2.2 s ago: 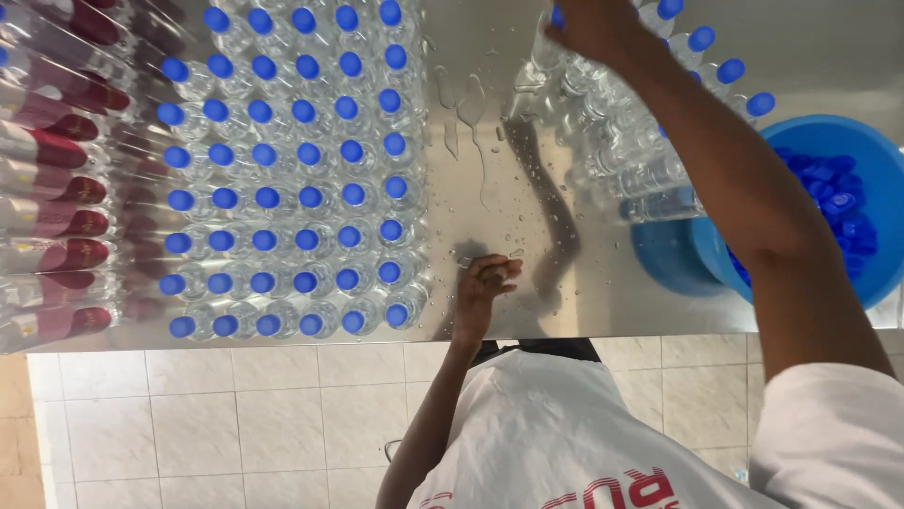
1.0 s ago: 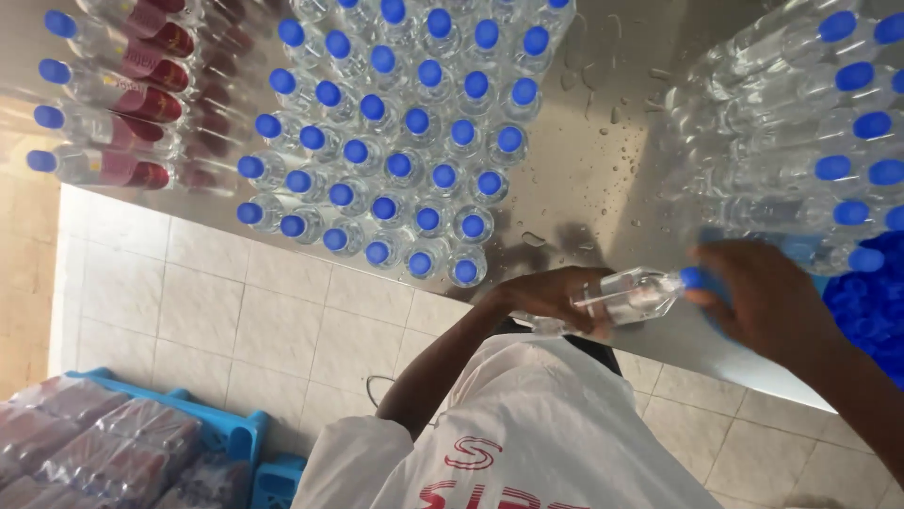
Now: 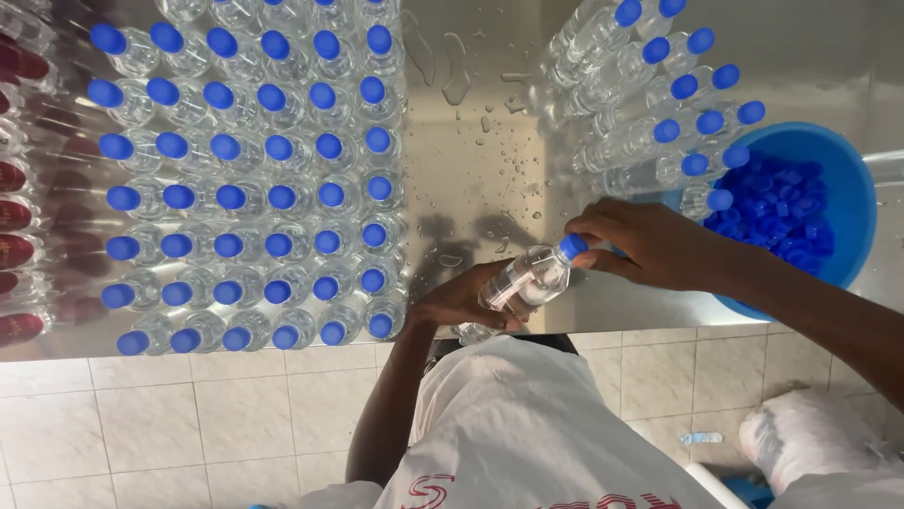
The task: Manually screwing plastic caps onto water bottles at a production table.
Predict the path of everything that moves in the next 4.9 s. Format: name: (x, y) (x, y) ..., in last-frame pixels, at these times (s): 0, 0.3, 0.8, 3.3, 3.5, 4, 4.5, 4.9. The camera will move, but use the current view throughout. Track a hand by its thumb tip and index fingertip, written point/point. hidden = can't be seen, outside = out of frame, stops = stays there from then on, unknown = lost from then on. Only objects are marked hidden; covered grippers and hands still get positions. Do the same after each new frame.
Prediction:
clear water bottle with blue cap: (525, 283) (540, 285) (524, 309) hidden hidden hidden hidden hidden
clear water bottle with blue cap: hidden hidden hidden hidden (578, 14) (515, 243) (539, 280) (524, 290)
left hand: (518, 336)/(539, 287) (526, 330)/(542, 273) (509, 349)/(535, 311) (511, 267)/(501, 234) (512, 281)/(504, 246) (534, 289)/(489, 209) (533, 327)/(539, 256) (519, 335)/(533, 269)
right hand: (578, 262)/(570, 235) (578, 230)/(642, 279) (582, 299)/(573, 270) unknown

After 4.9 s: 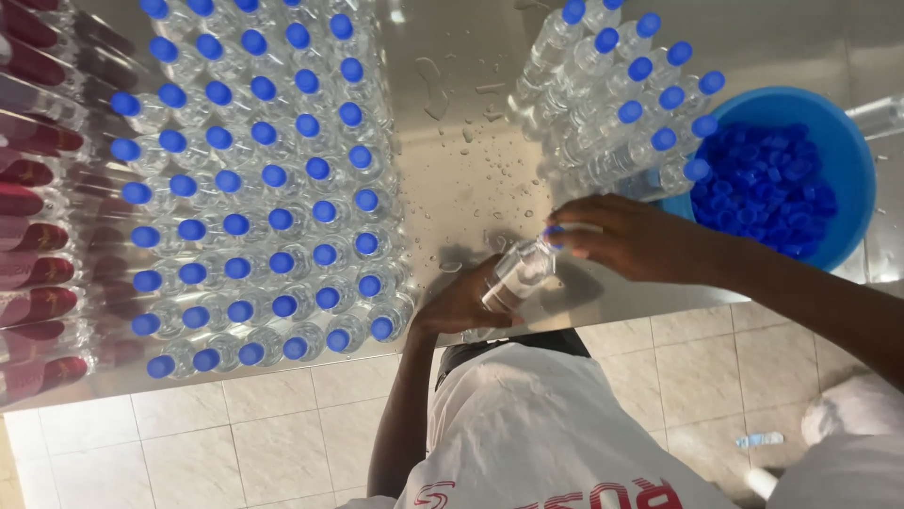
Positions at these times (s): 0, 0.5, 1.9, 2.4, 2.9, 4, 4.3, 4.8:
clear water bottle with blue cap: (517, 277) (499, 344) hidden hidden hidden hidden hidden hidden
clear water bottle with blue cap: (547, 54) (547, 54) hidden hidden hidden (498, 255) (486, 257) (519, 276)
left hand: (520, 322)/(526, 258) (497, 373)/(533, 362) (525, 247)/(499, 204) (512, 258)/(495, 227) (508, 259)/(493, 230) (510, 283)/(510, 258) (503, 274)/(498, 259) (528, 314)/(506, 263)
right hand: (575, 251)/(553, 233) (584, 323)/(574, 287) unknown

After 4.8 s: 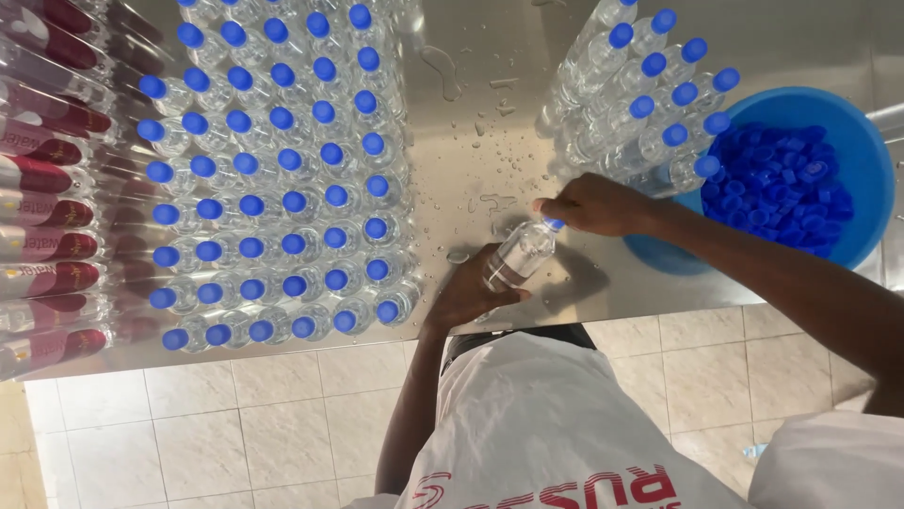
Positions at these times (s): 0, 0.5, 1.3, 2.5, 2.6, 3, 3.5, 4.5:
clear water bottle with blue cap: (520, 257) (489, 325) (449, 162) outside stops
clear water bottle with blue cap: (589, 75) (589, 75) (589, 75) hidden hidden (529, 164) (517, 263) (529, 323)
left hand: (528, 297)/(510, 247) (519, 356)/(551, 317) (502, 226)/(472, 175) (488, 280)/(498, 271) (491, 276)/(502, 268) (519, 254)/(485, 202) (511, 303)/(513, 242) (506, 360)/(546, 322)
right hand: (538, 206)/(575, 229) (603, 327)/(593, 275) (505, 149)/(512, 145) (573, 19)/(595, 15) (588, 50)/(615, 28) (547, 160)/(548, 132) (553, 241)/(544, 223) (592, 326)/(581, 285)

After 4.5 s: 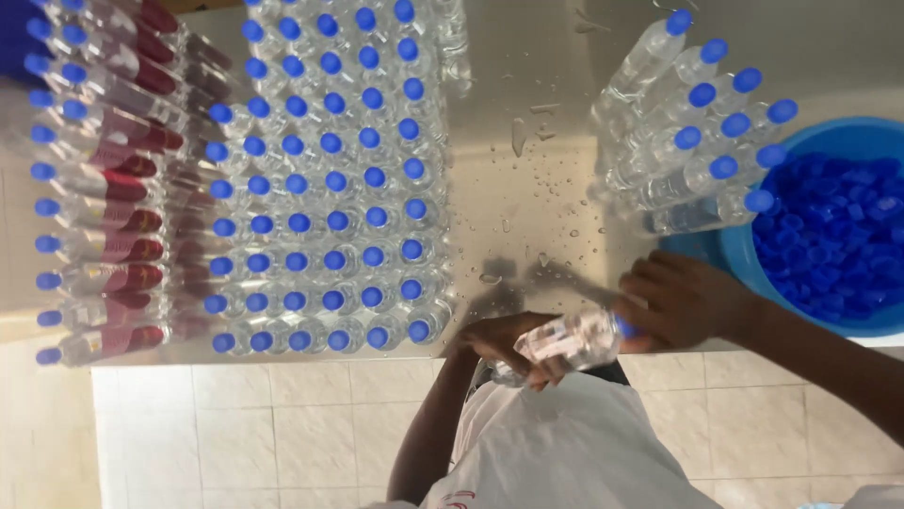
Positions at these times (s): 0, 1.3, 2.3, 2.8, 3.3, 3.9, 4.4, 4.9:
clear water bottle with blue cap: (562, 344) (458, 48) (464, 56) stops
clear water bottle with blue cap: (644, 163) (644, 163) (575, 276) (576, 311) (580, 358) (567, 283) (472, 130) (462, 90)
clear water bottle with blue cap: (640, 66) (640, 66) (640, 66) (640, 66) (640, 66) (640, 66) (640, 66) (609, 106)
left hand: (537, 380)/(580, 344) (540, 296)/(514, 254) (586, 317)/(549, 236) (562, 342)/(564, 276) (561, 396)/(587, 339) (547, 297)/(571, 253) (529, 285)/(492, 237) (537, 304)/(514, 257)
right hand: (629, 352)/(619, 308) (441, 14)/outside (594, 269)/(590, 237) (625, 264)/(659, 307) (633, 356)/(629, 313) (604, 252)/(615, 275) (464, 101)/(471, 84) (580, 60)/(583, 41)

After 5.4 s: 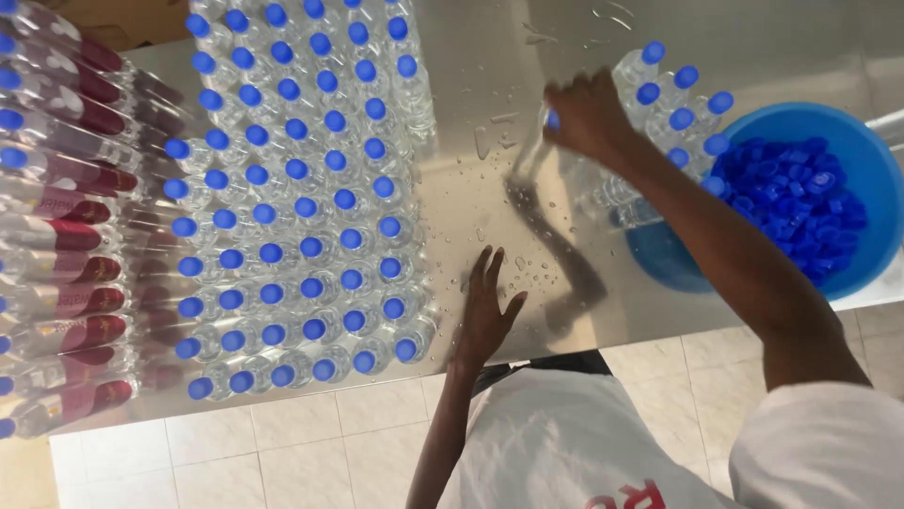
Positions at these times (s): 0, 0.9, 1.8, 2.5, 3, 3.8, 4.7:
clear water bottle with blue cap: (535, 148) (544, 317) (504, 242) (422, 142) stops
clear water bottle with blue cap: (626, 120) (626, 120) (626, 120) (626, 120) (583, 169) (488, 284) (530, 341)
left hand: (524, 294)/(497, 251) (548, 354)/(554, 292) (523, 261)/(479, 213) (515, 298)/(484, 258) (530, 295)/(512, 255) (510, 296)/(482, 274) (528, 382)/(557, 337)
right hand: (550, 127)/(560, 105) (584, 314)/(581, 279) (521, 217)/(526, 210) (444, 121)/(442, 96) (602, 148)/(612, 131) (544, 236)/(534, 220) (579, 332)/(572, 295)

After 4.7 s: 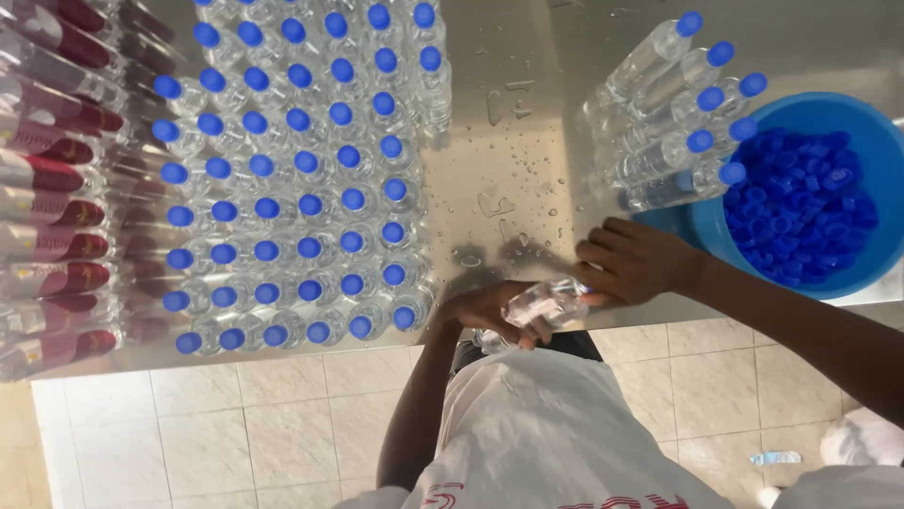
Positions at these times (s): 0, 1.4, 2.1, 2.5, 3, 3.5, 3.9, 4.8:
clear water bottle with blue cap: (537, 308) (439, 133) stops
clear water bottle with blue cap: (654, 160) (654, 160) (569, 262) (552, 282) (547, 336) (564, 264) (472, 216) (443, 166)
clear water bottle with blue cap: (647, 62) (647, 62) (647, 62) (647, 62) (647, 62) (647, 62) (647, 62) (628, 74)
left hand: (529, 350)/(561, 307) (513, 272)/(484, 229) (577, 301)/(558, 221) (550, 314)/(549, 250) (528, 373)/(557, 338) (536, 276)/(563, 237) (497, 237)/(448, 201) (554, 252)/(535, 215)
right hand: (585, 302)/(579, 266) (595, 139)/(596, 115) (598, 254)/(598, 225) (594, 250)/(620, 274) (607, 346)/(610, 300) (605, 242)/(617, 273) (468, 188)/(470, 168) (635, 59)/(647, 32)

